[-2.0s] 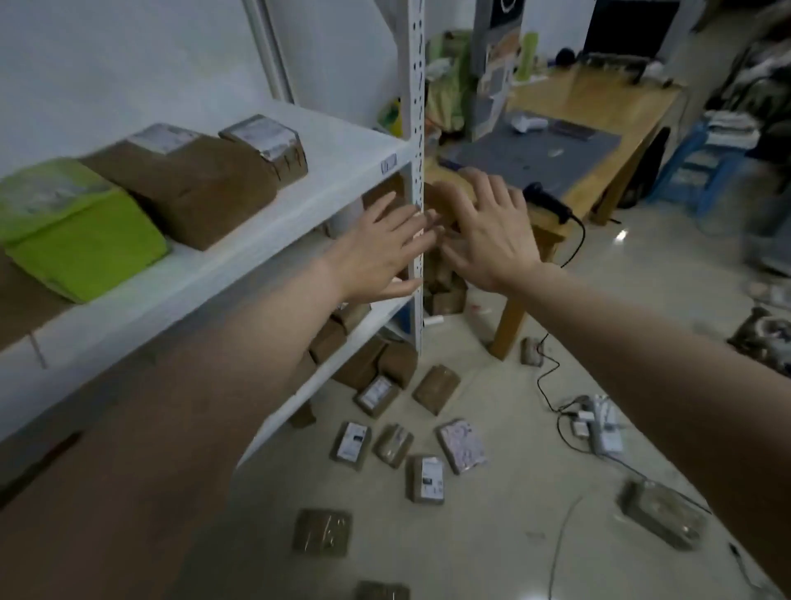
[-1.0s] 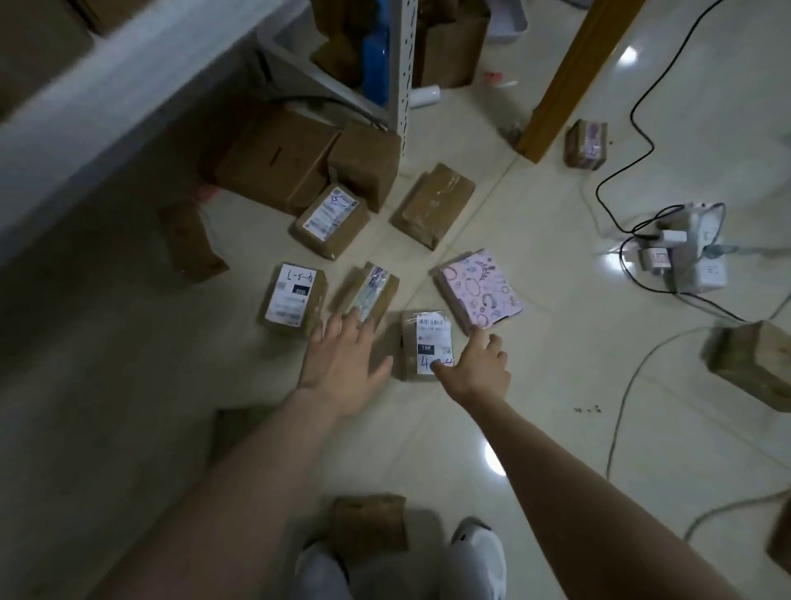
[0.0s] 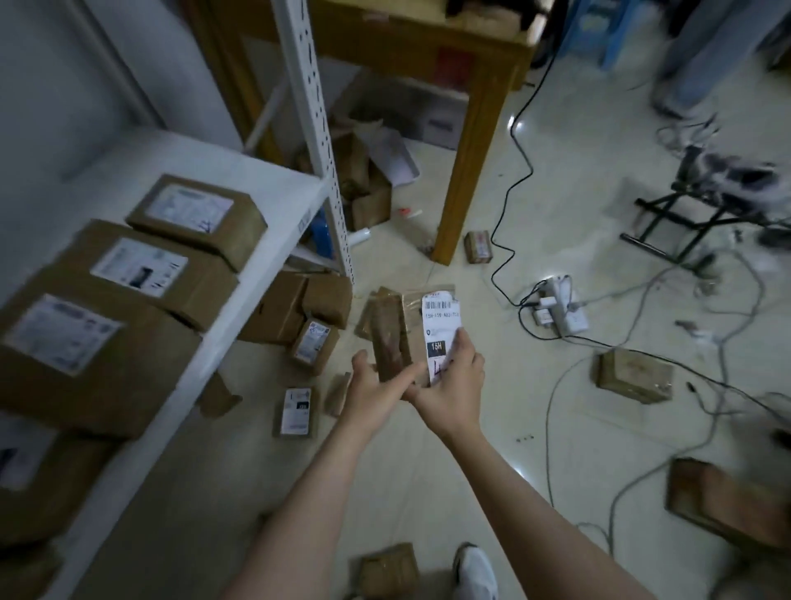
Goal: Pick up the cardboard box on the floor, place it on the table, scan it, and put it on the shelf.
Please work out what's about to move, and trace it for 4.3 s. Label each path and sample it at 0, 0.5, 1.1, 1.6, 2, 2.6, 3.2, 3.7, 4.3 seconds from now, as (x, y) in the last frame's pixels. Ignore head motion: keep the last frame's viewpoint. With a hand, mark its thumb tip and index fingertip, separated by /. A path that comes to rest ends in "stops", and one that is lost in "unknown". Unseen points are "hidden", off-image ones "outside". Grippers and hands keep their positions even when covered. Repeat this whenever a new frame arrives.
small cardboard box labelled 4-3-4: (414, 334) (546, 339) hidden outside outside outside outside outside outside
black handheld barcode scanner: (494, 9) (494, 9) (494, 9) (494, 9) (494, 9) (494, 9) outside outside outside
left hand: (427, 362)/(373, 348) (523, 483)/(445, 417) unknown

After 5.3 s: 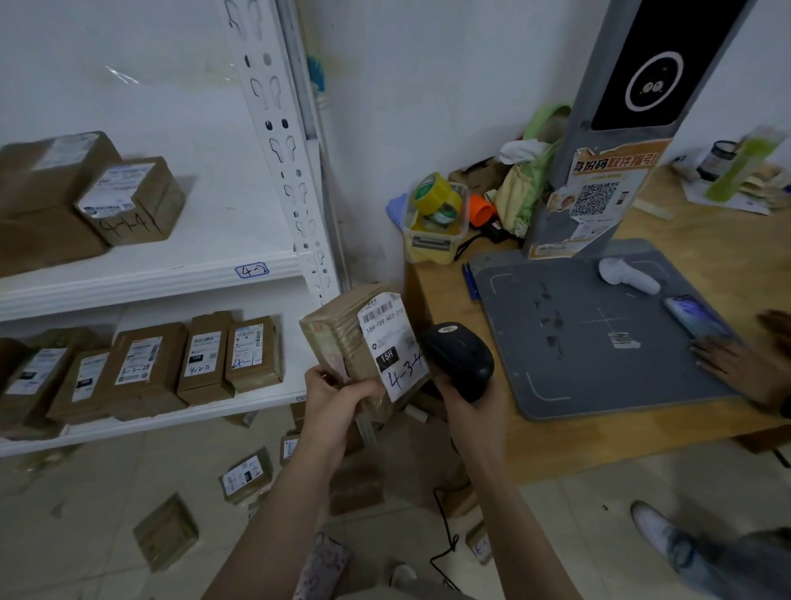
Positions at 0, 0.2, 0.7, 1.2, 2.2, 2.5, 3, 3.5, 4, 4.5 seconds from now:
small cardboard box labelled 4-3-4: (367, 350) (363, 352) (390, 362) (389, 367) outside outside hidden hidden hidden hidden
black handheld barcode scanner: (459, 360) (491, 372) (498, 389) (501, 393) (445, 492) hidden hidden hidden hidden hidden
left hand: (386, 388)/(349, 363) (381, 388)/(353, 366) (395, 397)/(370, 372) (393, 401)/(365, 377) (37, 497)/(56, 454) outside unknown
right hand: (440, 379)/(447, 370) (475, 398)/(485, 382) (496, 410)/(498, 402) (498, 418)/(512, 402) (154, 376)/(176, 337) outside unknown

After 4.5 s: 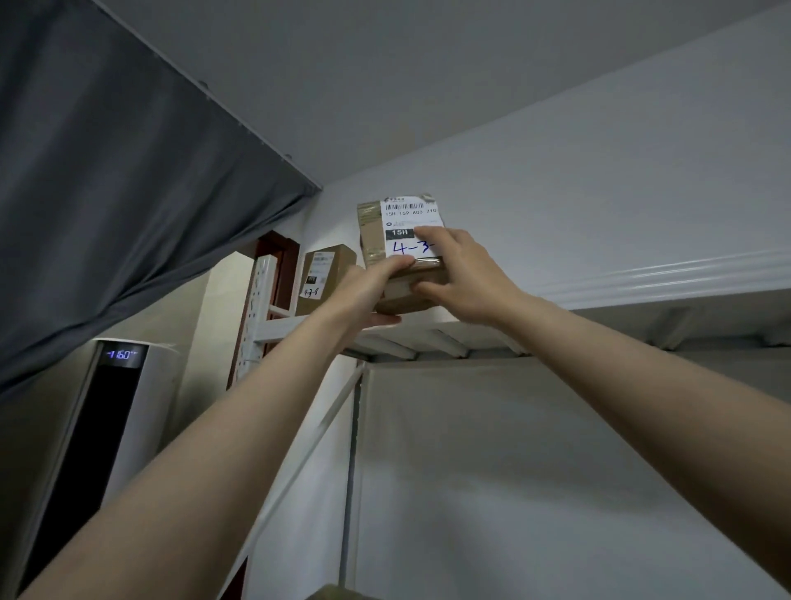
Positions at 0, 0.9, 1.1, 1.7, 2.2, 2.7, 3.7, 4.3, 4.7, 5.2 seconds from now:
small cardboard box labelled 4-3-4: (403, 251) (403, 280) (400, 284) (379, 292) (376, 293) (380, 304) hidden hidden hidden hidden
left hand: (412, 257)/(401, 260) (361, 288)/(369, 285) (357, 298)/(362, 292) (361, 309)/(370, 299) (364, 309)/(372, 300) (393, 409)/(380, 369) unknown
right hand: (417, 284)/(418, 228) (417, 270)/(431, 253) (419, 280)/(429, 264) (407, 287)/(411, 275) (399, 284)/(406, 263) (400, 376)/(408, 351) unknown

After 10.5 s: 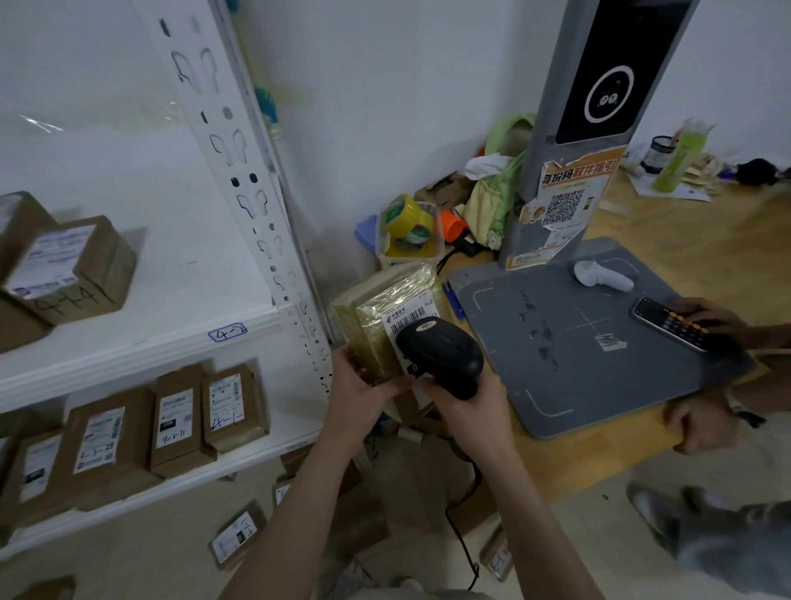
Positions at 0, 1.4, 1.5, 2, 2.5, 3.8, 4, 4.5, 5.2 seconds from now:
yellow-taped cardboard box labelled 010: (389, 334) (363, 355) (361, 356) (345, 369) (111, 392) hidden hidden hidden hidden
black handheld barcode scanner: (442, 355) (492, 418) (492, 419) (492, 416) (502, 438) stops
left hand: (412, 378)/(369, 343) (382, 387)/(338, 368) (382, 388)/(338, 370) (368, 402)/(320, 383) (138, 426)/(91, 410) unknown
right hand: (427, 382)/(441, 395) (500, 441)/(499, 441) (500, 441)/(502, 439) (476, 424)/(528, 410) (223, 368)/(266, 311) unknown

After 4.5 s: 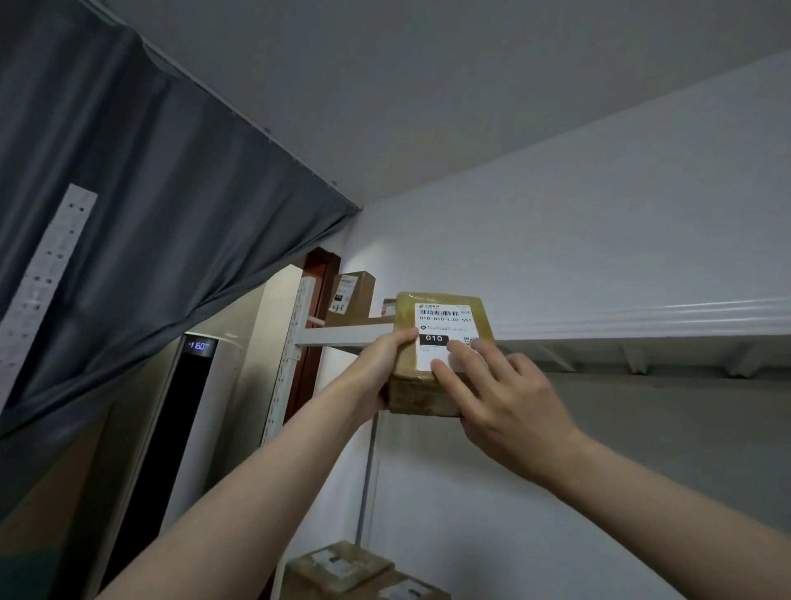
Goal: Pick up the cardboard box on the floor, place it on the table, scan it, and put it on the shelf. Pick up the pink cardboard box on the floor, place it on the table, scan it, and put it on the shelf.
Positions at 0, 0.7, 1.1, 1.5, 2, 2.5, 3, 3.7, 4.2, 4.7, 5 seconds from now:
yellow-taped cardboard box labelled 010: (440, 353) (414, 311) (426, 306) (427, 304) (424, 306) (418, 313) hidden hidden hidden hidden hidden
left hand: (420, 327)/(434, 345) (385, 300)/(391, 306) (405, 297)/(414, 303) (396, 311)/(401, 304) (402, 309)/(412, 304) (408, 322)/(413, 317) (470, 533)/(490, 523) unknown
right hand: (468, 382)/(449, 357) (437, 329)/(418, 304) (452, 310)/(433, 276) (447, 307)/(436, 283) (431, 307)/(436, 292) (420, 321)/(427, 313) (483, 555)/(502, 521) unknown

